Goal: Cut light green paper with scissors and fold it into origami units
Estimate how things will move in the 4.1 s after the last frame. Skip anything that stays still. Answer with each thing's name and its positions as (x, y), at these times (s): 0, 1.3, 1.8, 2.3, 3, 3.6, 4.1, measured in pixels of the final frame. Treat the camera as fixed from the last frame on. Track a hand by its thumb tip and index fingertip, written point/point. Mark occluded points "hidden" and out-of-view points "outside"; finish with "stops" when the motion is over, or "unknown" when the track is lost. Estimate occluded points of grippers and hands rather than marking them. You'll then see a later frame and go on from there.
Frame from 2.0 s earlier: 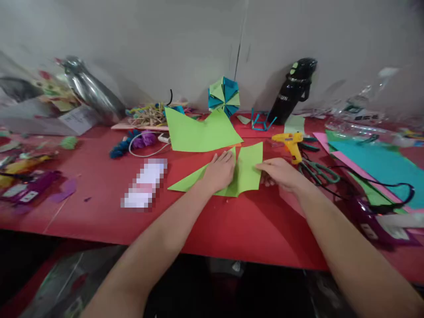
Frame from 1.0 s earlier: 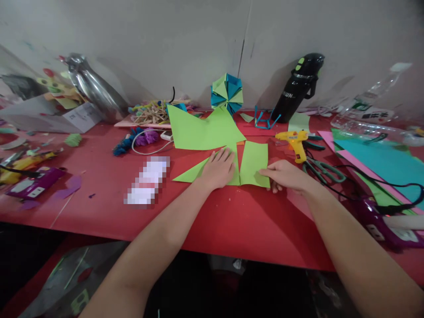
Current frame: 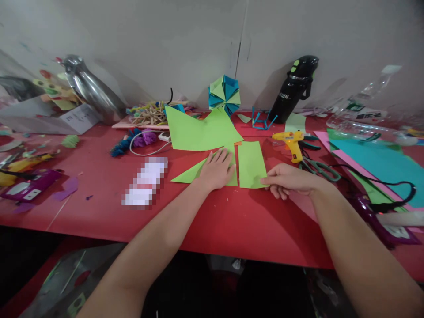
light green folded paper sheet: (215, 172) (220, 178) (220, 180) (220, 163) stops
light green rectangular paper strip: (252, 164) (253, 150) stops
scissors with gray-green handles: (315, 166) (311, 166) (299, 159) (278, 147) (253, 167) (257, 168) (256, 169)
left hand: (236, 165)/(232, 153) (225, 168)/(217, 159) (221, 167)/(215, 162) (216, 138)/(210, 147) (217, 139)/(214, 142) (221, 141)/(217, 135) (221, 141)/(218, 134)
right hand: (257, 184)/(271, 191) (308, 173)/(324, 178) unknown

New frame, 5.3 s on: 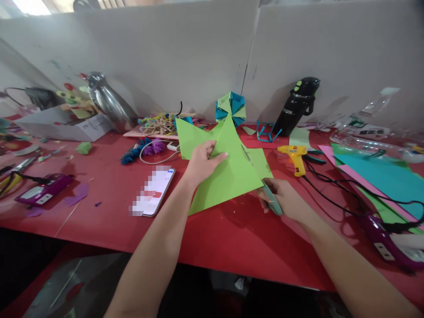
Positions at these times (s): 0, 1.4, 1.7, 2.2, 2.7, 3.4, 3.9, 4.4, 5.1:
light green folded paper sheet: (227, 173) (228, 178) (229, 179) (230, 178) (231, 179) (232, 180) (232, 180) (226, 184) (226, 187)
left hand: (230, 154)/(226, 148) (233, 153)/(227, 153) (235, 155)/(230, 156) (235, 156)/(231, 155) (237, 156)/(232, 155) (238, 157)/(234, 156) (237, 158)/(234, 156) (230, 148)/(222, 160) (231, 151)/(221, 163)
right hand: (252, 192)/(261, 195) (256, 189)/(265, 198) (257, 191)/(263, 198) (258, 196)/(261, 198) (259, 198)/(260, 196) (260, 199)/(260, 198) (261, 199)/(259, 197) (253, 193)/(260, 197) (254, 193)/(259, 198)

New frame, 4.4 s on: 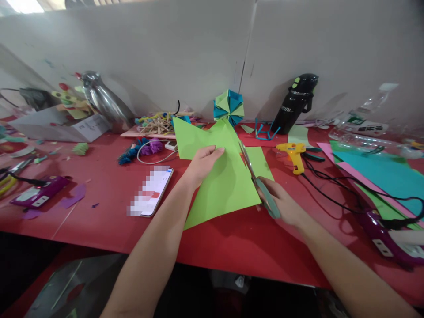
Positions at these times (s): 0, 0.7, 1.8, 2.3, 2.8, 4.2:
light green folded paper sheet: (224, 184) (225, 186) (226, 189) (228, 189) stops
left hand: (228, 147)/(220, 159) (228, 150)/(219, 162) (233, 153)/(222, 166) (235, 154)/(224, 167) (234, 154)/(225, 166) (235, 155)/(228, 167)

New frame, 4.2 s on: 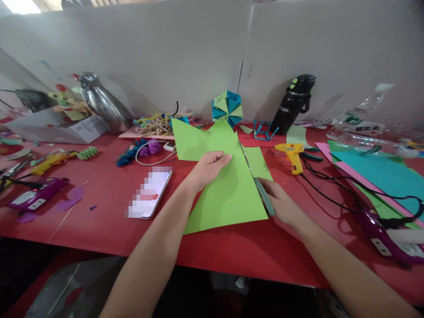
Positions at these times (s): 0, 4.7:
scissors with gray-green handles: (256, 182) (274, 165)
right hand: (248, 193)/(253, 194) (262, 171)/(270, 181)

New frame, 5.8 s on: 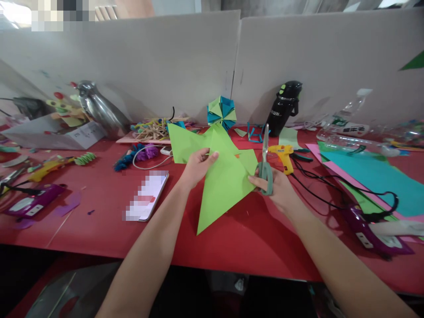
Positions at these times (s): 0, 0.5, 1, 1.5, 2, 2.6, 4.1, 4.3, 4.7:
light green folded paper sheet: (223, 181) (211, 157) (205, 153) (208, 155) (215, 157) (236, 160) (235, 150) (225, 158) (224, 158)
scissors with gray-green handles: (265, 164) (265, 167) (264, 172) (280, 174) stops
left hand: (221, 154)/(215, 159) (207, 150)/(204, 152) (197, 146)/(196, 150) (200, 147)/(199, 150) (209, 149)/(207, 153) (242, 185)/(217, 148) (198, 140)/(218, 151) (219, 151)/(220, 150) (224, 160)/(216, 145)
right hand: (248, 178)/(257, 176) (262, 176)/(266, 176) (267, 176)/(270, 174) (236, 187)/(234, 184) (243, 177)/(239, 175) (240, 162)/(241, 164) (260, 164)/(256, 150) (247, 179)/(232, 162) (243, 164)/(241, 158)

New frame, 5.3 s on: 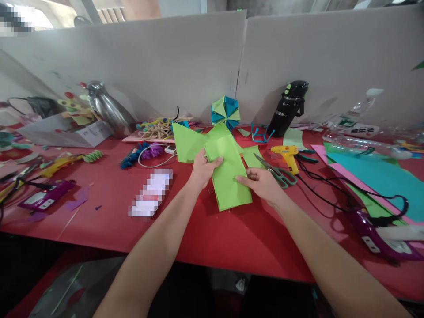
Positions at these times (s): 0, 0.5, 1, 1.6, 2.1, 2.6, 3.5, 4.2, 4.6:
light green folded paper sheet: (229, 171) (236, 181) (244, 187) (244, 191) (243, 195) (242, 195) (239, 192) (242, 198) (241, 197)
left hand: (227, 157)/(217, 148) (237, 165)/(231, 154) (233, 155)/(227, 152) (236, 163)/(231, 159) (233, 158)/(228, 159) (233, 156)/(229, 158) (227, 156)/(226, 158) (233, 159)/(230, 159) (234, 158)/(230, 159)
right hand: (235, 178)/(241, 180) (241, 168)/(240, 165) (247, 166)/(247, 159) (243, 169)/(243, 162) (240, 172)/(241, 166) (242, 171)/(242, 165) (247, 166)/(252, 169) (256, 157)/(250, 164) (255, 158)/(255, 161)

